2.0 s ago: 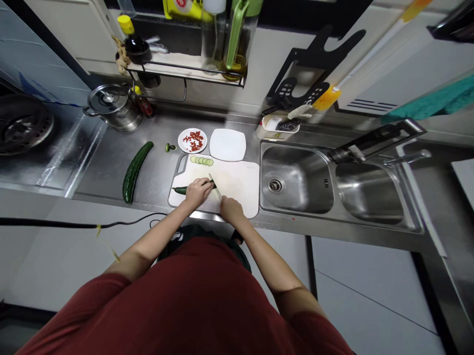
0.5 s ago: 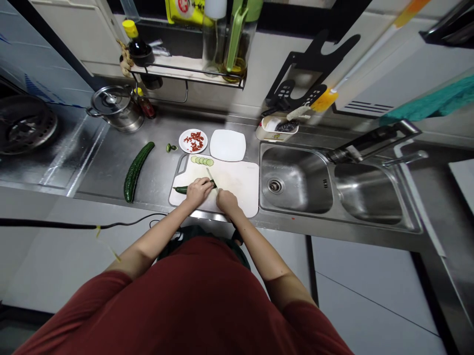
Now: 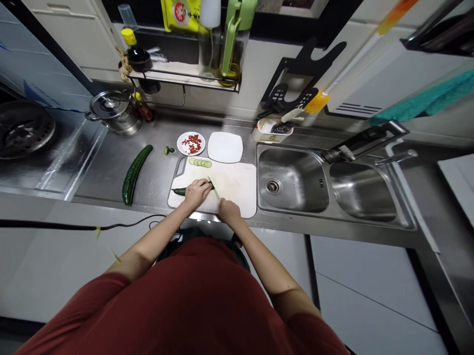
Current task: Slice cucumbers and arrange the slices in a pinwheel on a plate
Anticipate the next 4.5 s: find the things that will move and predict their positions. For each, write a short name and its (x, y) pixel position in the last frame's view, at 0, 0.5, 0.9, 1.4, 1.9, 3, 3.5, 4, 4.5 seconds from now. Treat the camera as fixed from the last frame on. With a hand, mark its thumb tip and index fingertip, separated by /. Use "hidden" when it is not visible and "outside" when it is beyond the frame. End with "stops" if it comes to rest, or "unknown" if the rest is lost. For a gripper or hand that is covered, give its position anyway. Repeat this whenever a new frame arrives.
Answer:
kitchen knife: (216, 192) (212, 183) (210, 181) (215, 191) (218, 197) (219, 198) (212, 182) (219, 195) (227, 192)
right hand: (223, 205)/(222, 204) (219, 196)/(217, 196) (217, 193)/(216, 193) (222, 204)/(221, 203) (226, 211)/(225, 210) (227, 212)/(225, 211) (219, 195)/(218, 195) (226, 206)/(225, 206) (235, 207)/(235, 206)

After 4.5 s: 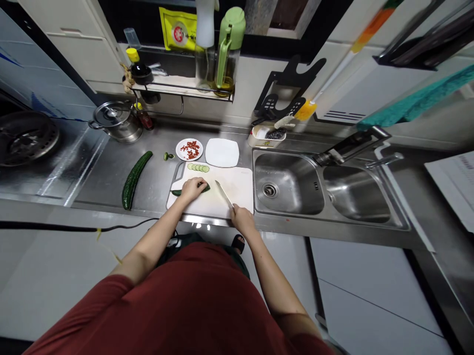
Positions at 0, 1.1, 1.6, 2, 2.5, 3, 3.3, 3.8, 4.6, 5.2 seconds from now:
kitchen knife: (224, 195) (227, 195) (229, 196) (230, 195) (230, 193) (229, 190) (226, 189) (217, 193) (214, 194) (212, 193)
thin cucumber slice: hidden (218, 185) (210, 175) (208, 169) stops
left hand: (206, 185)/(206, 184) (214, 181)/(215, 177) (209, 175)/(209, 174) (206, 170)/(206, 167) (203, 168)/(204, 166) (202, 181)/(203, 182) (206, 189)/(206, 187) (207, 194)/(207, 190) stops
right hand: (232, 209)/(232, 209) (235, 205)/(237, 193) (239, 209)/(242, 199) (239, 209)/(242, 200) (239, 206)/(242, 198) (238, 202)/(239, 197) (234, 202)/(233, 200) (225, 206)/(226, 206) (222, 208)/(221, 209) (221, 208)/(220, 208)

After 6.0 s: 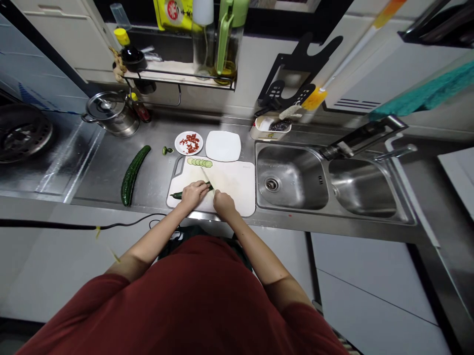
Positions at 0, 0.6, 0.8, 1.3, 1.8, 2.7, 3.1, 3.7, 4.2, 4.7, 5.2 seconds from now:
kitchen knife: (209, 182) (211, 186) (209, 182) (213, 190) (211, 187) (213, 191) (212, 189) (208, 182) (215, 195) (211, 186) (210, 186)
right hand: (218, 196)/(216, 197) (220, 199)/(218, 200) (218, 196)/(216, 197) (222, 203)/(220, 204) (219, 200)/(217, 200) (222, 206)/(220, 205) (221, 203)/(218, 202) (217, 197)/(214, 196) (224, 210)/(223, 209) (219, 199)/(217, 199) (219, 199)/(217, 199)

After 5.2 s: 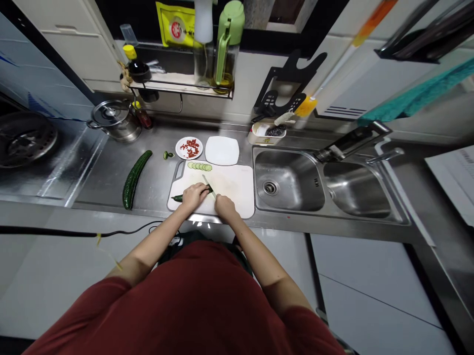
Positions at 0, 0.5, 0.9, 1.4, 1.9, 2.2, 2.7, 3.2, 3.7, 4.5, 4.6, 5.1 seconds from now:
kitchen knife: (210, 188) (217, 199) (219, 194) (220, 193) (224, 197) (226, 199) (229, 196) (234, 195) (234, 194) (230, 193) (229, 193) (226, 193)
thin cucumber slice: hidden hidden (221, 193) (222, 188) (220, 189) (220, 189) (210, 174) (212, 169) stops
left hand: (208, 191)/(209, 189) (208, 189)/(208, 186) (206, 185)/(206, 183) (203, 180)/(203, 181) (217, 184)/(218, 179) (222, 190)/(224, 186) (210, 174)/(209, 172) (209, 169)/(210, 165) (209, 167)/(210, 165) (202, 180)/(202, 180) (202, 182)/(202, 181) (206, 191)/(207, 187)
right hand: (219, 201)/(217, 201) (226, 210)/(225, 211) (228, 209)/(230, 204) (228, 208)/(233, 198) (230, 208)/(232, 196) (230, 209)/(232, 197) (236, 210)/(241, 202) (239, 209)/(244, 202) (239, 209)/(243, 202) (235, 206)/(239, 199) (234, 206)/(238, 199) (233, 204)/(233, 199)

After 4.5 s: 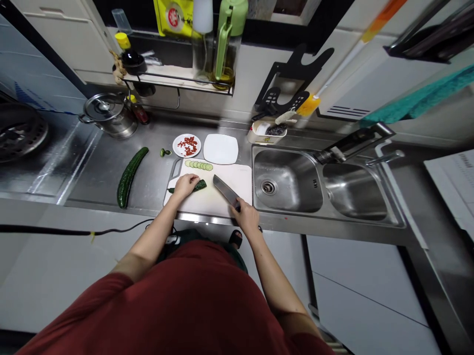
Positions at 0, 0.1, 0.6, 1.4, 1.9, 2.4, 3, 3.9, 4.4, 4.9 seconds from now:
kitchen knife: (227, 193) (226, 193) (223, 193) (211, 192) (211, 192) (213, 197) (210, 190) stops
left hand: (199, 179)/(199, 179) (199, 181)/(199, 180) (203, 191)/(204, 187) (203, 192)/(206, 188) stops
right hand: (233, 206)/(237, 199) (231, 206)/(235, 199) (230, 205)/(231, 200) (219, 206)/(219, 205) (218, 206)/(218, 206) (222, 213)/(220, 212) (219, 205)/(217, 205) stops

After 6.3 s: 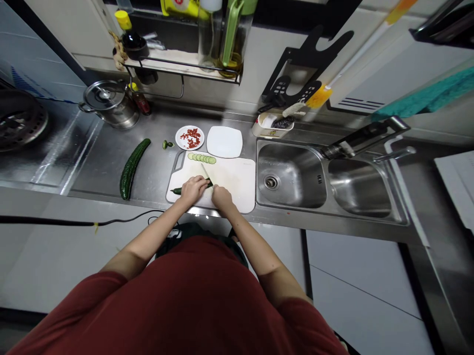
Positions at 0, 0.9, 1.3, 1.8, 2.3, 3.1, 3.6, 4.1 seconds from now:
kitchen knife: (208, 177) (215, 188) (208, 176) (213, 186) (219, 191) (219, 186) (225, 192) (228, 193)
left hand: (207, 185)/(209, 183) (207, 185)/(209, 183) (207, 185)/(209, 182) (207, 184)/(209, 182) (205, 181)/(208, 179) (198, 170)/(200, 167) (224, 182)/(226, 179) (226, 183)/(228, 183)
right hand: (217, 192)/(215, 191) (224, 205)/(222, 204) (217, 192)/(214, 190) (222, 200)/(220, 199) (226, 205)/(226, 205) (230, 203)/(231, 190) stops

